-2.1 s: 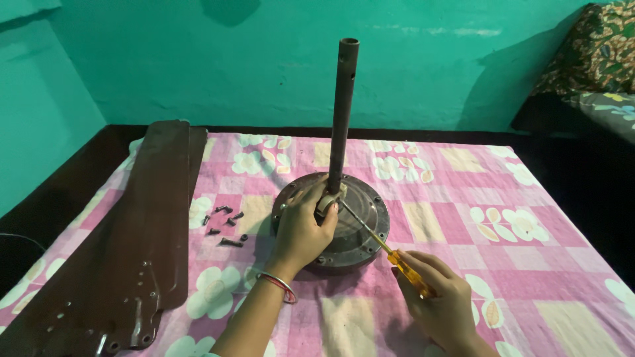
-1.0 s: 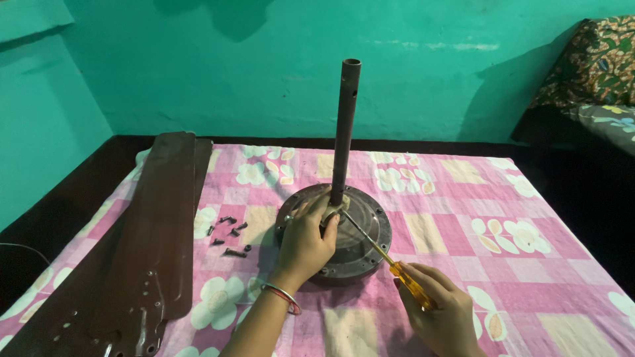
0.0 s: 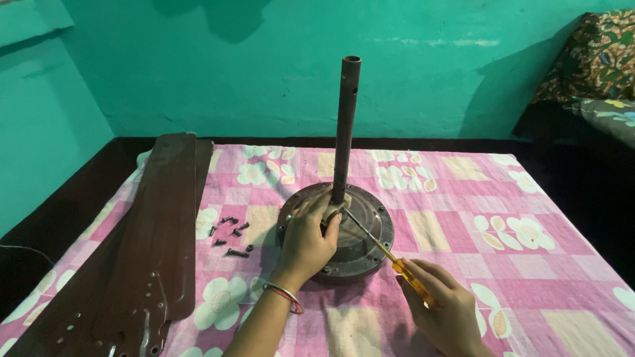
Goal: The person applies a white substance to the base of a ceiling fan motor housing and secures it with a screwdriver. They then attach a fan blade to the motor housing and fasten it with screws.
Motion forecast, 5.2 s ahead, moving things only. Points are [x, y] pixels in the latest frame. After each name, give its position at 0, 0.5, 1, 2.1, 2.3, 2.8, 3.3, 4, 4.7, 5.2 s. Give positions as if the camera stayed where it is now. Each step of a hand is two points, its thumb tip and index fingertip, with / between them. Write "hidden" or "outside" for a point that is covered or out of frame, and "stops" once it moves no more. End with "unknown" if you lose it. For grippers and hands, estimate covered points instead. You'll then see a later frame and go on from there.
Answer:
yellow-handled screwdriver: [392, 259] [393, 259] [392, 259] [390, 260] [390, 261] [391, 262] [394, 261] [387, 263] [385, 261] [407, 286]
right hand: [404, 284]/[405, 260] [406, 285]/[402, 260] [407, 282]/[404, 261] [403, 281]/[402, 261] [402, 282]/[401, 262] [403, 283]/[402, 261] [406, 283]/[405, 260] [397, 287]/[399, 260] [396, 287]/[393, 262] [419, 300]/[400, 282]

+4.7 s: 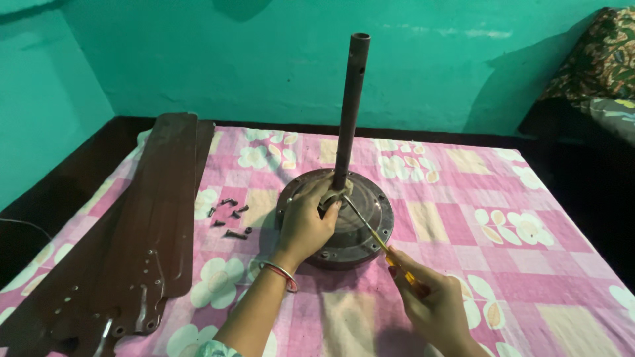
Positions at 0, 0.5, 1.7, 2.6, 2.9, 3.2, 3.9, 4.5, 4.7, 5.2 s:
yellow-handled screwdriver: [384, 248] [405, 274] [400, 281] stops
long dark bolt: [235, 235] [235, 235] [235, 235] [235, 235] [239, 232] [243, 229] [235, 225] [315, 171] hidden hidden
small dark nut: [248, 230] [248, 230] [248, 230] [248, 230] [248, 230] [248, 230] [302, 208] [363, 183] [375, 171] hidden
left hand: [339, 202]/[341, 176] [330, 208]/[335, 169] [321, 196]/[322, 172] [324, 195]/[322, 174] [267, 175]/[266, 176] [233, 230]/[232, 221] [226, 227]/[227, 222] [312, 174]/[314, 168] [318, 177]/[317, 170] [330, 180]/[327, 172]
right hand: [394, 274]/[393, 249] [416, 288]/[398, 270] [386, 229]/[384, 219] [336, 181]/[336, 172] [334, 183]/[344, 167] [326, 191]/[343, 181] [264, 247]/[257, 233] [363, 187]/[366, 174] [375, 179]/[377, 165] [360, 183]/[359, 169]

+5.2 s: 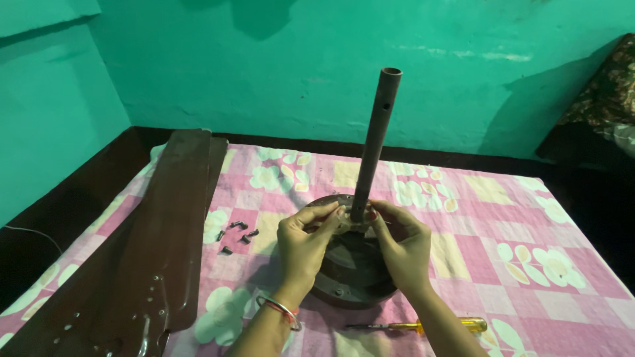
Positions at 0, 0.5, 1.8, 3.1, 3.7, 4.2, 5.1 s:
left hand: [342, 212]/[339, 203] [347, 220]/[346, 212] stops

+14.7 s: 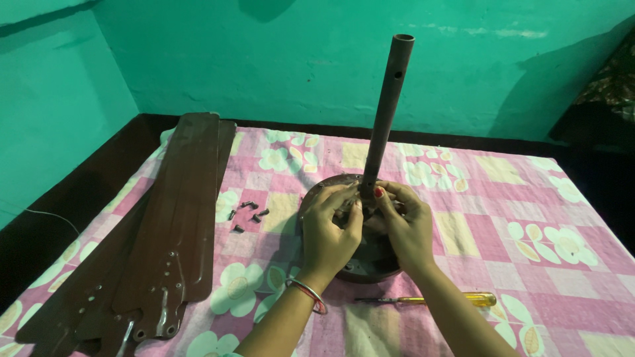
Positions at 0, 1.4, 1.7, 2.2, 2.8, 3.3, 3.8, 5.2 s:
fan motor housing with downrod: [361, 228] [361, 226] [361, 228] [361, 224] [359, 222] [359, 223] [360, 223] [345, 223]
left hand: [356, 204]/[358, 185] [301, 195]/[308, 187] [316, 237]/[297, 224] [307, 200]/[311, 191] [305, 202]/[305, 191] [303, 210]/[301, 198] [302, 213]/[300, 199] [262, 189]/[260, 188]
right hand: [379, 191]/[372, 185] [409, 202]/[394, 200] [410, 201]/[394, 198] [409, 204]/[396, 205] [411, 204]/[397, 205] [414, 204]/[398, 204] [412, 203]/[397, 206] [353, 224]/[358, 197]

